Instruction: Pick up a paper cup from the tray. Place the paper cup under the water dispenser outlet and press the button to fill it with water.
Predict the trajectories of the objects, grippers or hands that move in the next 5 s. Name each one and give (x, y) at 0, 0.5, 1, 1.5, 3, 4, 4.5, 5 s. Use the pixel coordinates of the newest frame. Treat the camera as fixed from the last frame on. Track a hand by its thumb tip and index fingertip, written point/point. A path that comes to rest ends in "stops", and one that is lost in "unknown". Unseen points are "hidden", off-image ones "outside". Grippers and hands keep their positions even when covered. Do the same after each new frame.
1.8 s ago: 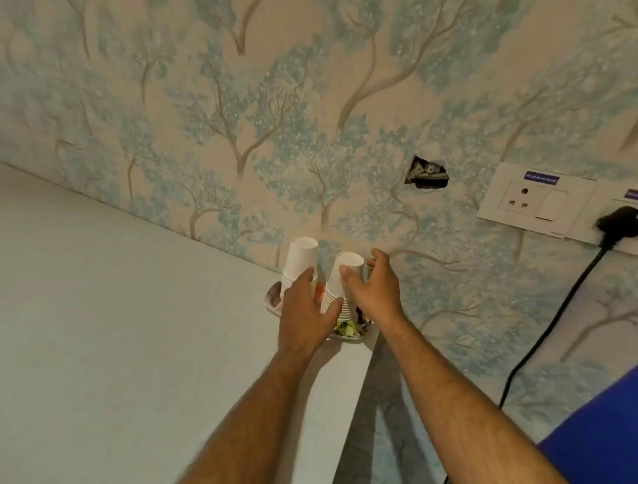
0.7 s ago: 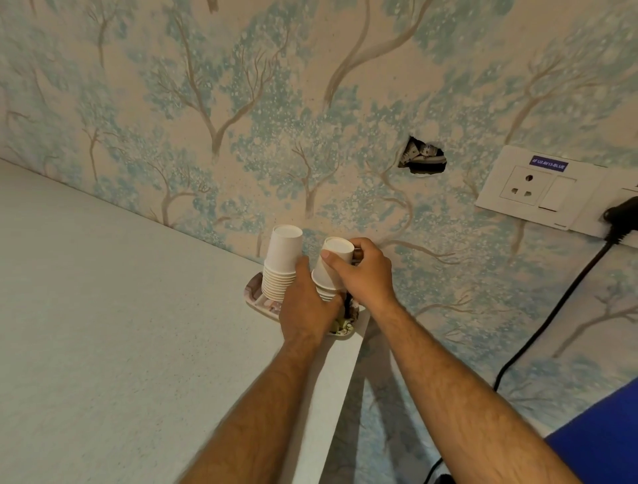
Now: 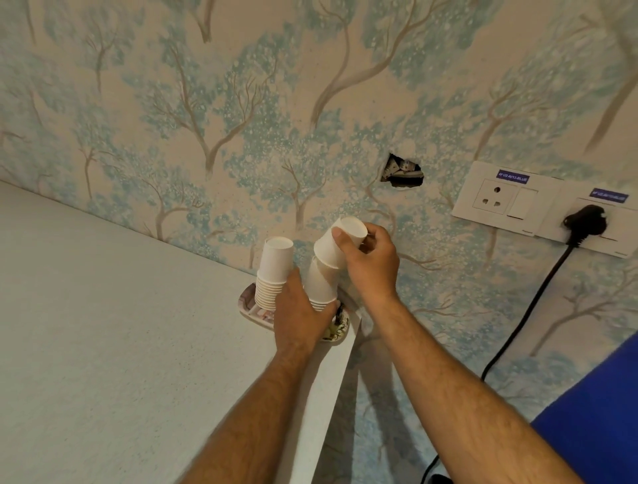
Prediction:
white paper cup: (340, 242) (387, 279) (472, 373) outside outside outside stops
left hand: (342, 296)/(303, 269) (398, 310)/(348, 254) (480, 379)/(425, 308) outside outside outside outside outside
right hand: (336, 230)/(354, 225) (413, 267)/(378, 277) (490, 386)/(465, 347) outside outside outside outside outside

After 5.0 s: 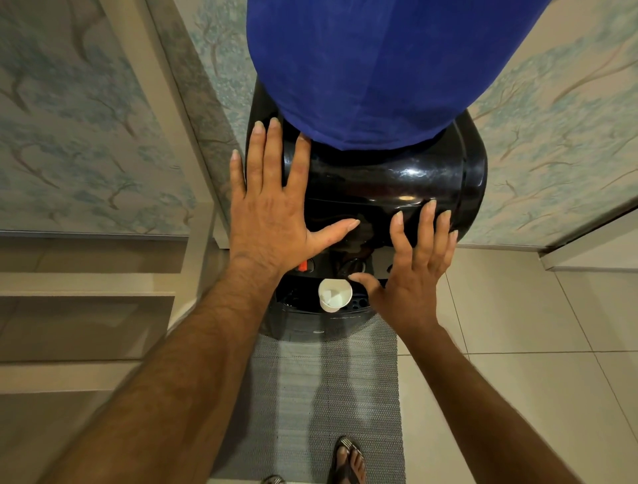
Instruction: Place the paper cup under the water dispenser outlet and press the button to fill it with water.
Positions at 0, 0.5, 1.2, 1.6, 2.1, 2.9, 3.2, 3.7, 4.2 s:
right hand: (351, 267)/(399, 214) (351, 256)/(396, 214) stops

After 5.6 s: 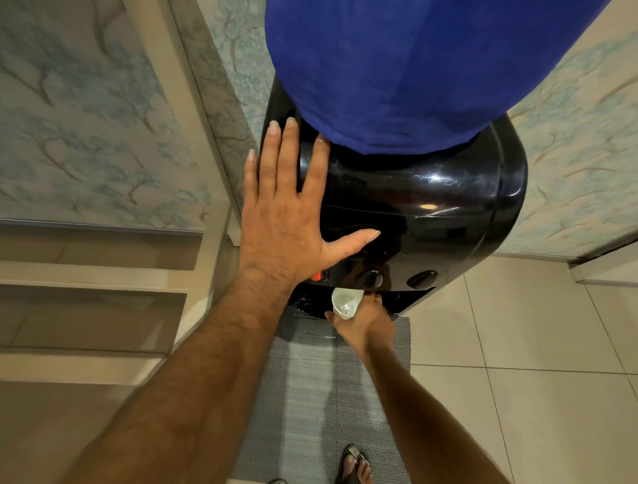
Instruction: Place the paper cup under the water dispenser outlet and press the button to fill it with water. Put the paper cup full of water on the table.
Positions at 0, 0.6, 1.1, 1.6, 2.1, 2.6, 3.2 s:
white paper cup: (346, 303) (348, 306) (355, 335) (340, 309) outside hidden hidden
left hand: (373, 223)/(313, 136) (372, 225)/(314, 137) (375, 224)/(316, 135) (339, 174)/(264, 85) unknown
right hand: (325, 312)/(357, 295) (332, 318)/(362, 297) (336, 360)/(364, 312) (312, 364)/(340, 277) outside unknown

